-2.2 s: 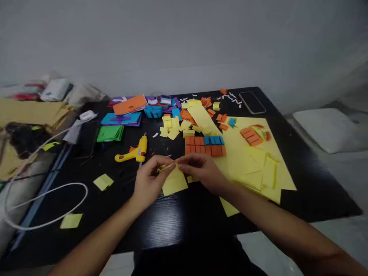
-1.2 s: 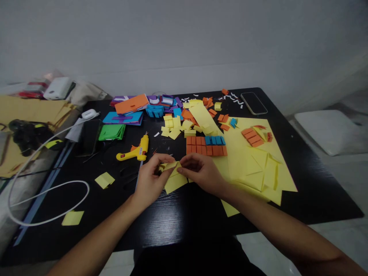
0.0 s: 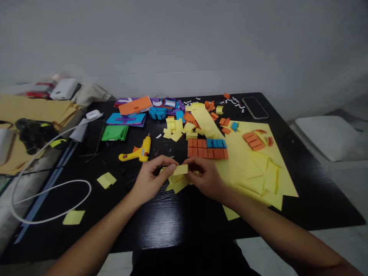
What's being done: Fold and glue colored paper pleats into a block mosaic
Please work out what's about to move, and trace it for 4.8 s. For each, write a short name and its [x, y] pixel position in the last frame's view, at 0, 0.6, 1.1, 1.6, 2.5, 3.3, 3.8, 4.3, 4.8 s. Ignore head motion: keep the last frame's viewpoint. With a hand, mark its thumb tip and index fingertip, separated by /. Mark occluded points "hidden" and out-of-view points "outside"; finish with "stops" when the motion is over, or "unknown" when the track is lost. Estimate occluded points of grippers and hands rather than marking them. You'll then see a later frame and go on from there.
folded yellow paper piece: [179, 176] [181, 174] [180, 175] [174, 173] [179, 154] stops
left hand: [175, 164]/[178, 166] [179, 173]/[181, 165] [174, 170]/[178, 168] [168, 166]/[171, 161] [168, 162]/[167, 160] [177, 168]/[178, 165] [176, 168]/[178, 167] stops
right hand: [183, 169]/[182, 168] [184, 167]/[181, 167] [184, 170]/[180, 163] [183, 172]/[182, 159] [181, 169]/[181, 154] [180, 170]/[184, 162] [180, 166]/[182, 164] stops

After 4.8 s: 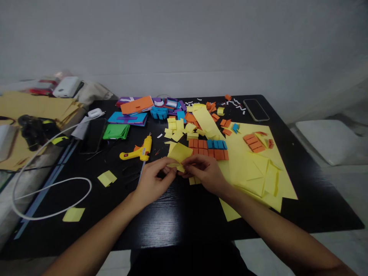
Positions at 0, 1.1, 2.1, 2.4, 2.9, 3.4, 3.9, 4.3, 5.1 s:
folded yellow paper piece: [179, 156] [179, 158] [185, 159] [182, 156] [180, 176] [178, 178] stops
left hand: [175, 167]/[179, 167] [171, 172]/[181, 171] [182, 168]/[177, 162] [169, 160]/[173, 157] [171, 168]/[176, 164] [173, 168]/[175, 170] [178, 169]/[175, 168] [179, 169]/[179, 167] [179, 169]/[177, 175]
right hand: [182, 166]/[182, 165] [182, 164]/[183, 159] [178, 172]/[186, 154] [178, 183]/[183, 149] [189, 170]/[183, 164] [179, 179]/[182, 169] [182, 177]/[179, 167] [184, 166]/[178, 163] [180, 171]/[179, 165]

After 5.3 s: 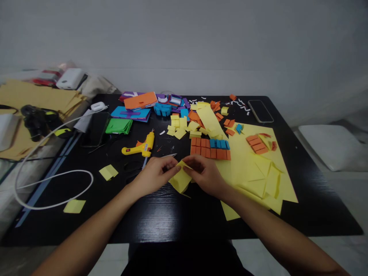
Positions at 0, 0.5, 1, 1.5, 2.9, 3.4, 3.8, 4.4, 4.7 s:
folded yellow paper piece: [181, 177] [180, 176] [180, 177] [177, 176] [177, 176] [176, 187] [178, 178] [182, 168] [181, 167]
left hand: [181, 166]/[178, 173] [180, 166]/[176, 173] [183, 168]/[177, 172] [179, 165]/[179, 164] [178, 164]/[178, 161] [182, 175]/[179, 165] [173, 162]/[181, 162] [176, 168]/[166, 168] [177, 163]/[168, 162]
right hand: [183, 169]/[181, 163] [187, 170]/[183, 159] [183, 164]/[182, 164] [183, 166]/[181, 163] [182, 165]/[181, 164] [185, 186]/[176, 177] [185, 183]/[190, 175] [185, 172]/[196, 168] [184, 168]/[196, 163]

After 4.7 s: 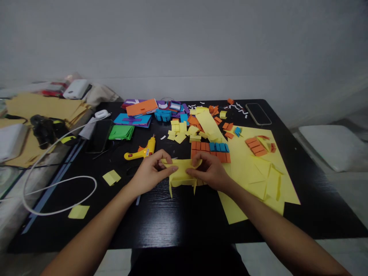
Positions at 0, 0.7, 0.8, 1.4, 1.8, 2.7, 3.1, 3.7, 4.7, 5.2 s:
folded yellow paper piece: [182, 171] [181, 164] [182, 164] [185, 164] [185, 164] [184, 177] [184, 182] [184, 184] [178, 171] [178, 179]
left hand: [178, 167]/[169, 166] [177, 161]/[168, 153] [177, 161]/[168, 154] [172, 153]/[173, 151] [176, 159]/[174, 151] [183, 172]/[177, 173] [182, 167]/[181, 169] [184, 170]/[178, 166] [179, 166]/[175, 156] [184, 168]/[177, 163]
right hand: [185, 172]/[196, 167] [194, 154]/[191, 156] [196, 151]/[191, 155] [190, 158]/[190, 158] [189, 159]/[189, 159] [186, 168]/[188, 165] [186, 170]/[186, 168] [183, 172]/[188, 167] [185, 173]/[187, 165] [181, 176]/[189, 178]

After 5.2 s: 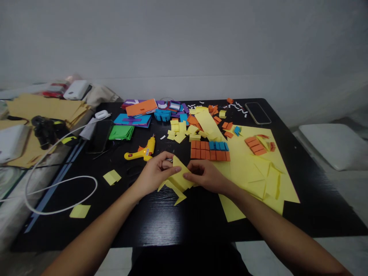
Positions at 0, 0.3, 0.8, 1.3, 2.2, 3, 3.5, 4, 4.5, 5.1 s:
folded yellow paper piece: [177, 178] [179, 183] [181, 183] [180, 184] [179, 171] [179, 168] [181, 163] [179, 160] [180, 161] [176, 159]
left hand: [183, 168]/[177, 163] [185, 173]/[174, 168] [183, 175]/[179, 174] [182, 171]/[176, 170] [181, 164]/[174, 170] [178, 158]/[173, 164] [174, 160]/[176, 163] [177, 162]/[176, 153] [178, 165]/[177, 152] [167, 157]/[165, 139]
right hand: [180, 175]/[188, 177] [181, 174]/[184, 171] [184, 172]/[184, 171] [186, 169]/[181, 172] [185, 165]/[186, 159] [190, 160]/[191, 154] [185, 164]/[188, 159] [182, 172]/[183, 159] [185, 174]/[187, 175] [193, 177]/[191, 161]

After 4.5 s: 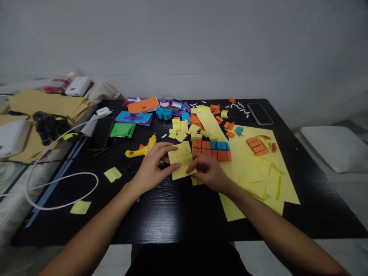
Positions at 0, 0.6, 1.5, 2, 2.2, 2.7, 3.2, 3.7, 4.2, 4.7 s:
folded yellow paper piece: [181, 160] [177, 158] [171, 197] [183, 177] stops
yellow hot glue gun: [146, 150] [146, 150] [146, 150] [146, 150] [146, 150] [146, 150] [140, 167] [153, 170] [147, 172] [134, 159]
left hand: [179, 163]/[178, 150] [168, 155]/[166, 137] [144, 205]/[162, 194] [154, 195]/[165, 185] [132, 170]/[141, 155] [138, 157]/[143, 145] [143, 174]/[137, 176] [156, 177]/[145, 181] [151, 179]/[144, 182] [138, 164]/[127, 168]
right hand: [186, 173]/[188, 174] [194, 176]/[193, 160] [195, 211]/[174, 205] [204, 190]/[190, 183] [191, 191]/[179, 185] [181, 185]/[172, 181] [179, 187]/[171, 177] [179, 186]/[169, 179] [181, 186]/[172, 184] [179, 187]/[168, 175]

